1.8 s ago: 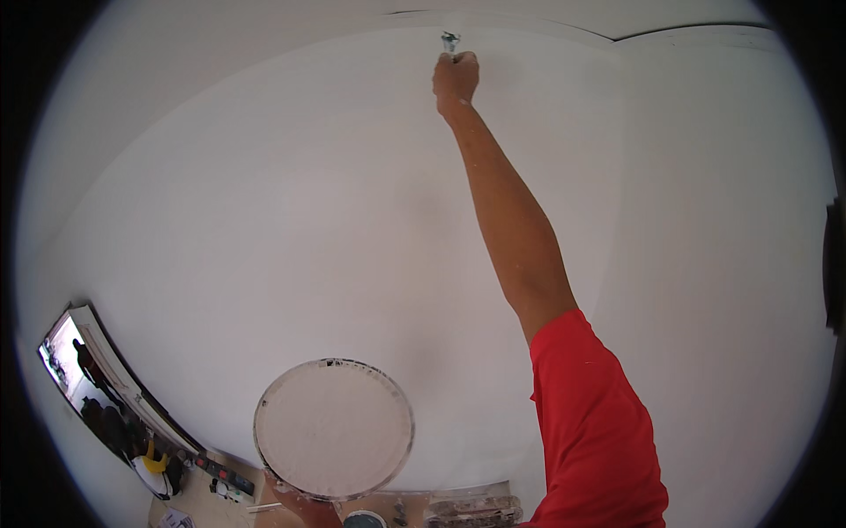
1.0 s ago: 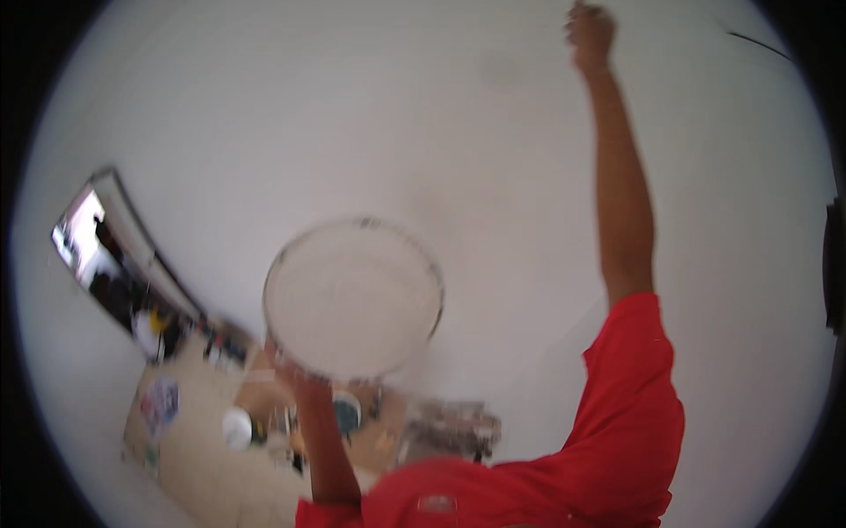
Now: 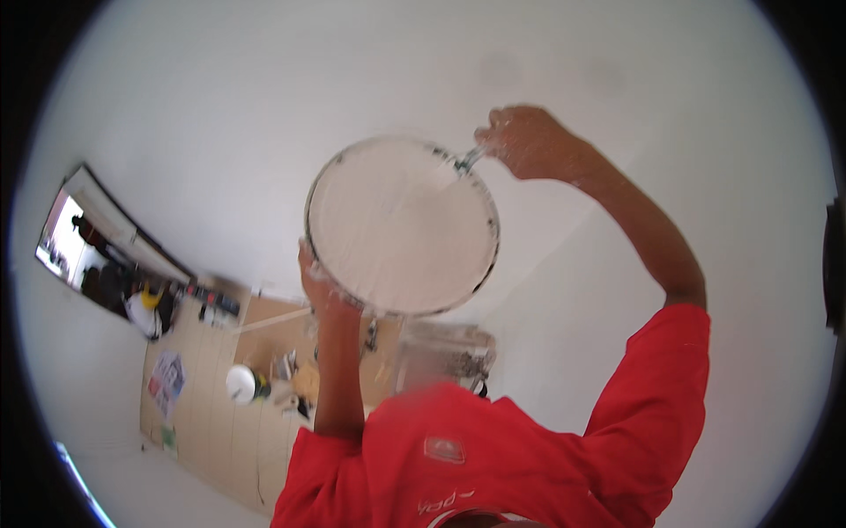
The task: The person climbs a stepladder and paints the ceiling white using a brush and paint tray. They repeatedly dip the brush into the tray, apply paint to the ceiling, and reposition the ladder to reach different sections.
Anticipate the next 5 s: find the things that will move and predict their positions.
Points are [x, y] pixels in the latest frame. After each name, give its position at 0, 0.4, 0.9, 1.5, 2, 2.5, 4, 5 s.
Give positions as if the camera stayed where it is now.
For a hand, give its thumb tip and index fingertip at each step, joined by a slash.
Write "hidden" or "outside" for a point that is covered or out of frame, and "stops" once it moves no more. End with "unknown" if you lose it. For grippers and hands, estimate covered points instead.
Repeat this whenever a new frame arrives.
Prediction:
paint-spattered green-handled paintbrush: [469, 160] [90, 451] hidden hidden hidden hidden hidden hidden
round bucket-lid paint tray: [402, 226] [121, 502] hidden hidden hidden hidden hidden hidden
right hand: [483, 160]/[481, 153] [89, 451]/[94, 451] unknown

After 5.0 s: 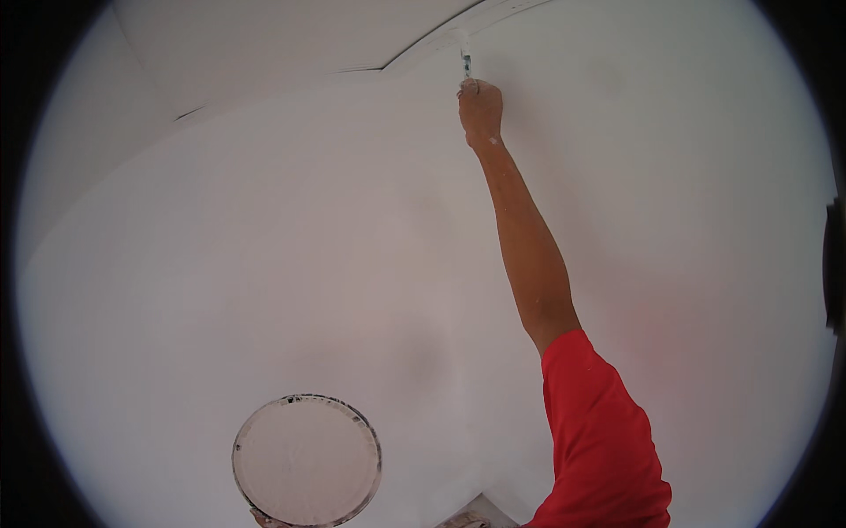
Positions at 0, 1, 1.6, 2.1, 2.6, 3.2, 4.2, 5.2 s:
paint-spattered green-handled paintbrush: [467, 65] [251, 414] [208, 472] [201, 496] [128, 389] [112, 223] [133, 214] [159, 246]
round bucket-lid paint tray: [307, 461] [262, 457] [215, 486] [206, 510] [182, 509] [176, 492] [180, 467] [185, 462]
left hand: [275, 507]/[269, 492] [233, 480]/[234, 469] [202, 497]/[204, 490] [193, 519]/[195, 512] [158, 526]/[162, 516] [150, 510]/[155, 500] [152, 488]/[158, 480] [156, 484]/[162, 475]
right hand: [469, 81]/[461, 97] [259, 416]/[253, 411] [210, 467]/[207, 468] [202, 493]/[201, 491] [135, 403]/[142, 406] [115, 235]/[128, 232] [137, 229]/[148, 226] [165, 259]/[173, 257]

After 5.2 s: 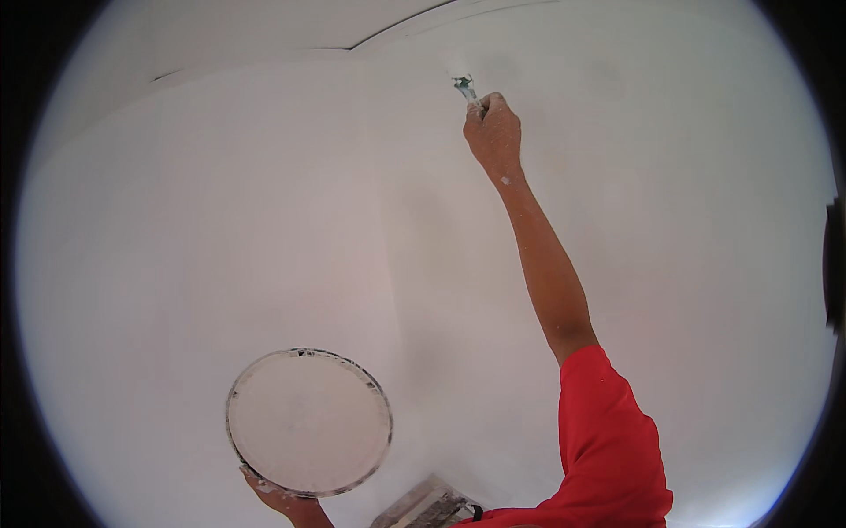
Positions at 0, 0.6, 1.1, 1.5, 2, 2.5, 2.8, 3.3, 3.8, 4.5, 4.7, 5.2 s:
paint-spattered green-handled paintbrush: [465, 87] [480, 76] [505, 59] [466, 77] [480, 59] [463, 53] [475, 47] [461, 64] [454, 82] [467, 65] [462, 62] [463, 76]
round bucket-lid paint tray: [309, 421] [331, 411] [336, 409] [324, 398] [315, 408] [310, 398] [308, 405] [312, 388] [312, 406] [312, 382] [313, 373] [321, 368]
left hand: [244, 469]/[252, 449] [266, 458]/[274, 440] [273, 458]/[280, 439] [263, 443]/[270, 427] [252, 455]/[260, 437] [249, 444]/[256, 428] [245, 451]/[251, 434] [249, 432]/[257, 418] [254, 449]/[261, 434] [251, 424]/[260, 411] [253, 414]/[261, 402] [262, 407]/[269, 396]
right hand: [473, 106]/[484, 110] [484, 87]/[491, 90] [505, 69]/[509, 78] [466, 87]/[469, 94] [480, 66]/[481, 69] [465, 58]/[470, 64] [475, 53]/[475, 62] [460, 71]/[460, 80] [453, 88]/[453, 99] [466, 75]/[475, 77] [458, 73]/[469, 73] [461, 87]/[470, 85]

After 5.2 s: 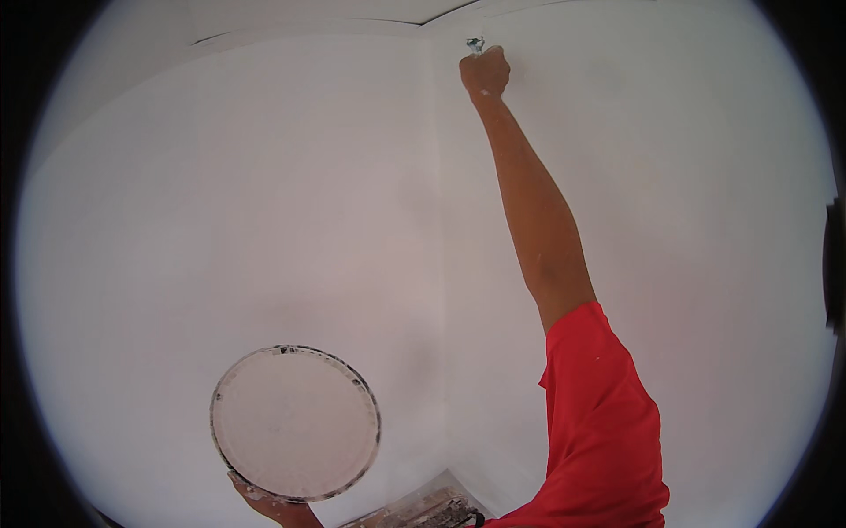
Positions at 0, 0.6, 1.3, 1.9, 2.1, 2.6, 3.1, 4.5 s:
paint-spattered green-handled paintbrush: [476, 46] [422, 66] [510, 59] [425, 182] [374, 391] [562, 457] [568, 467] [655, 432]
round bucket-lid paint tray: [296, 422] [269, 455] [306, 448] [323, 475] [334, 473] [534, 479] [523, 503] [651, 437]
left hand: [233, 476]/[239, 458] [214, 502]/[222, 483] [245, 504]/[250, 484] [272, 517]/[273, 496] [304, 502]/[300, 488] outside/[511, 512] outside [647, 455]/[647, 450]
right hand: [473, 60]/[485, 58] [426, 79]/[440, 83] [511, 73]/[519, 74] [435, 198]/[443, 201] [391, 394]/[394, 396] [570, 452]/[569, 440] [601, 445]/[596, 446] [635, 437]/[636, 433]

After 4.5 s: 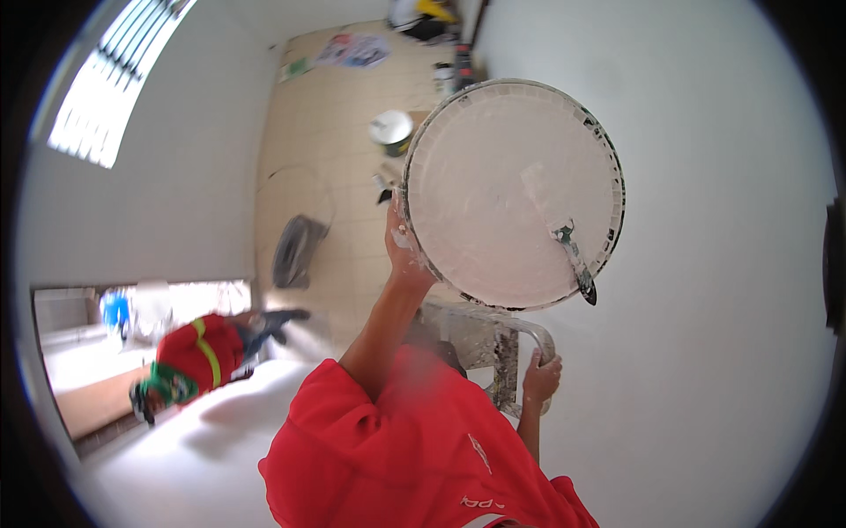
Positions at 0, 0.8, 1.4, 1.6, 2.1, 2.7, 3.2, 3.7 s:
paint-spattered green-handled paintbrush: [567, 243] [461, 470] [436, 420] [437, 402] [436, 384] [422, 348] [442, 349] [450, 302]
round bucket-lid paint tray: [513, 194] [433, 491] [410, 436] [410, 416] [408, 393] [397, 353] [431, 344] [438, 292]
aluminium stepladder: [473, 348] [473, 348] [473, 348] [473, 348] [473, 348] [525, 411] [549, 388] [501, 394]
left hand: [386, 199]/[415, 179] [424, 517]/[405, 522] [375, 485]/[373, 468] [375, 461]/[371, 445] [365, 433]/[363, 416] [362, 376]/[360, 361] [407, 349]/[411, 333] [418, 301]/[426, 285]
right hand: [537, 351]/[557, 357] [568, 454]/[575, 454] [576, 459]/[582, 459] [577, 460]/[583, 460] [576, 455]/[587, 459] [605, 450]/[615, 453] [612, 427]/[618, 437] [583, 410]/[585, 431]

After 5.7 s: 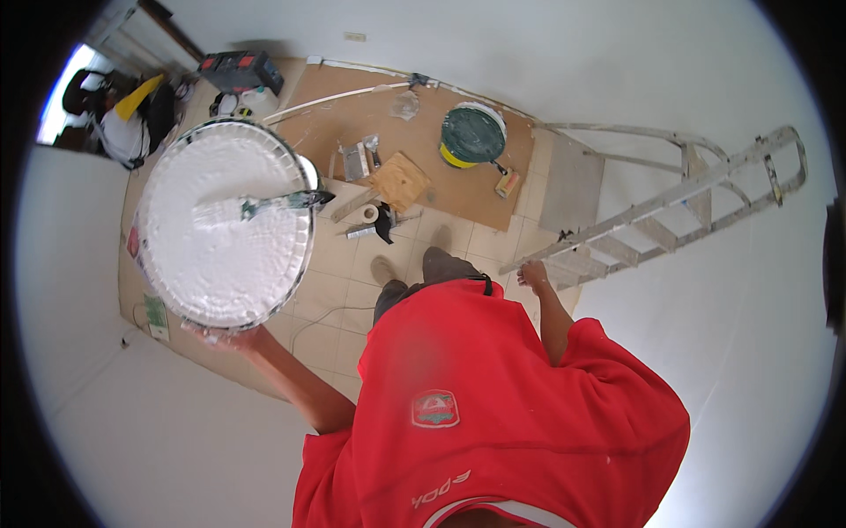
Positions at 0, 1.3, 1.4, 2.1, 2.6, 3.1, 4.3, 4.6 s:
paint-spattered green-handled paintbrush: [264, 205] [478, 107] [482, 114] [441, 140] [304, 196] [247, 224] [188, 268] [194, 264]
round bucket-lid paint tray: [225, 224] [444, 94] [446, 103] [401, 154] [292, 166] [245, 176] [199, 233] [205, 231]
second dark-handled paintbrush: hidden [273, 211] [273, 211] [273, 211] [273, 211] hidden [289, 194] [292, 195]
left hand: [216, 311]/[185, 302] [379, 104]/[389, 97] [387, 114]/[390, 111] [356, 200]/[363, 182] [253, 216]/[261, 193] [204, 236]/[214, 215] [186, 269]/[171, 263] [195, 267]/[178, 258]
right hand: [521, 266]/[521, 266] [513, 130]/[514, 128] [533, 131]/[532, 131] [473, 144]/[477, 149] [327, 203]/[338, 200] [290, 216]/[297, 223] [298, 205]/[303, 209] [306, 203]/[314, 207]

